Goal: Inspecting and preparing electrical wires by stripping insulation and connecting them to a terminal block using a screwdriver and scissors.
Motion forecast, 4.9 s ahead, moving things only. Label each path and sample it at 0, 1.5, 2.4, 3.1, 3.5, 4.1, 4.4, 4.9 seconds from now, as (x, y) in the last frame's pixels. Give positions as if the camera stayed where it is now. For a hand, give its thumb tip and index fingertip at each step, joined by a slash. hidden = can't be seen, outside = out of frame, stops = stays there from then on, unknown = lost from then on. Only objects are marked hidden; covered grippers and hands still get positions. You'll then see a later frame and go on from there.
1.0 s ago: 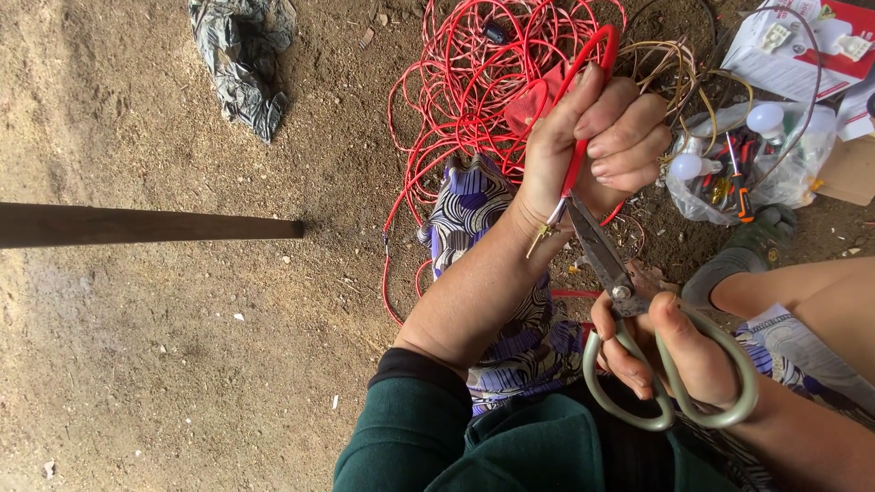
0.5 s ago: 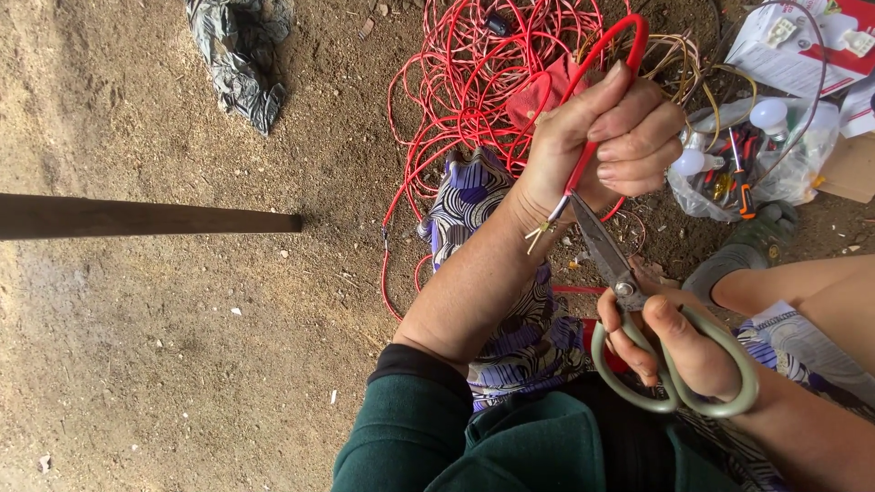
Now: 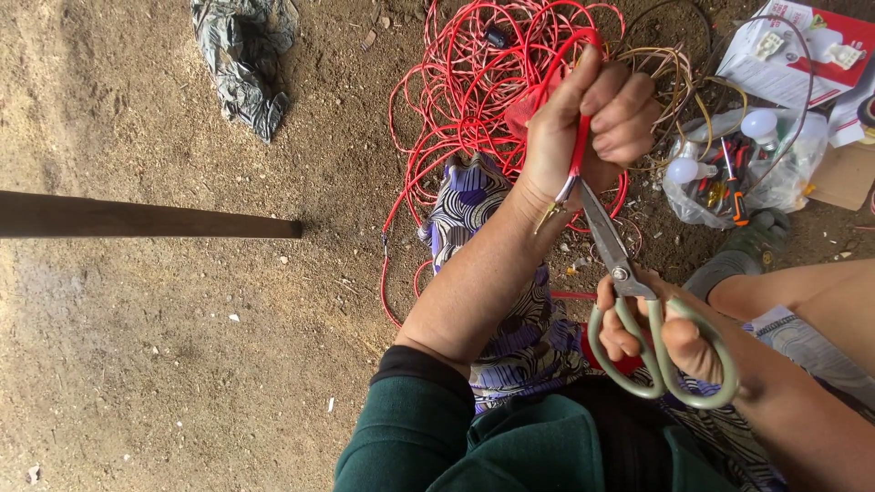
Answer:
scissors with pale green handles: (628, 286) (750, 200) (753, 184) outside outside outside outside outside
short red cable with stripped end: (585, 120) (672, 156) (685, 179) (762, 180) (768, 182) (773, 188) (774, 187) (763, 188)
left hand: (594, 52)/(586, 114) (713, 155)/(717, 157) (694, 181)/(696, 174) (744, 193)/(748, 179) (745, 195)/(752, 179) (754, 199)/(755, 188) (750, 198)/(752, 190) (760, 191)/(751, 195)
right hand: (682, 331)/(601, 307) (728, 200)/(777, 156) (787, 162)/(801, 142) (810, 169)/outside (820, 167)/outside (812, 177)/outside (810, 183)/outside (796, 172)/outside

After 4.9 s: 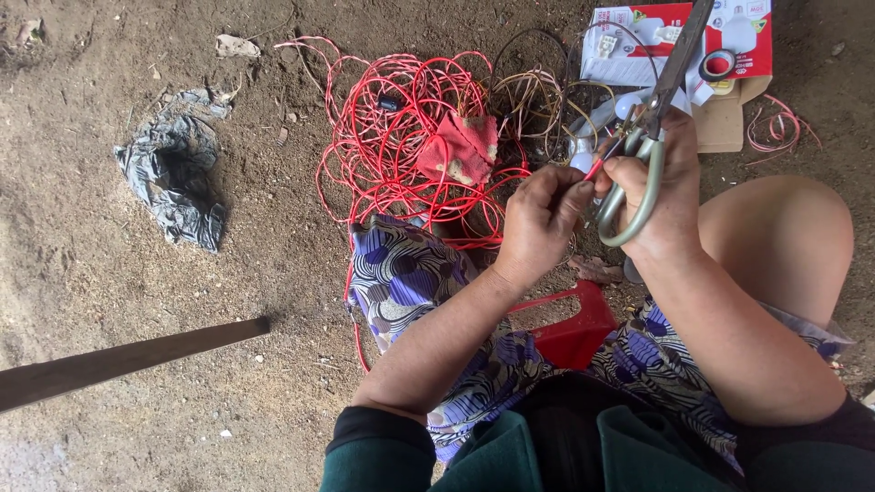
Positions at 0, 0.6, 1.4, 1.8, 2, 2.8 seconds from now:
scissors with pale green handles: (652, 120) (648, 120) (588, 170) (553, 220) (553, 214) (542, 220)
short red cable with stripped end: (588, 176) (582, 182) (515, 136) (490, 134) stops
left hand: (584, 180)/(583, 184) (581, 182)/(586, 190) (514, 148)/(518, 134) (490, 142)/(493, 129) (488, 140)/(491, 132) (489, 146)/(490, 138)
right hand: (606, 156)/(643, 115) (603, 158)/(638, 112) (587, 200)/(567, 185) (551, 244)/(525, 210) (541, 230)/(538, 211) (528, 234)/(523, 215)

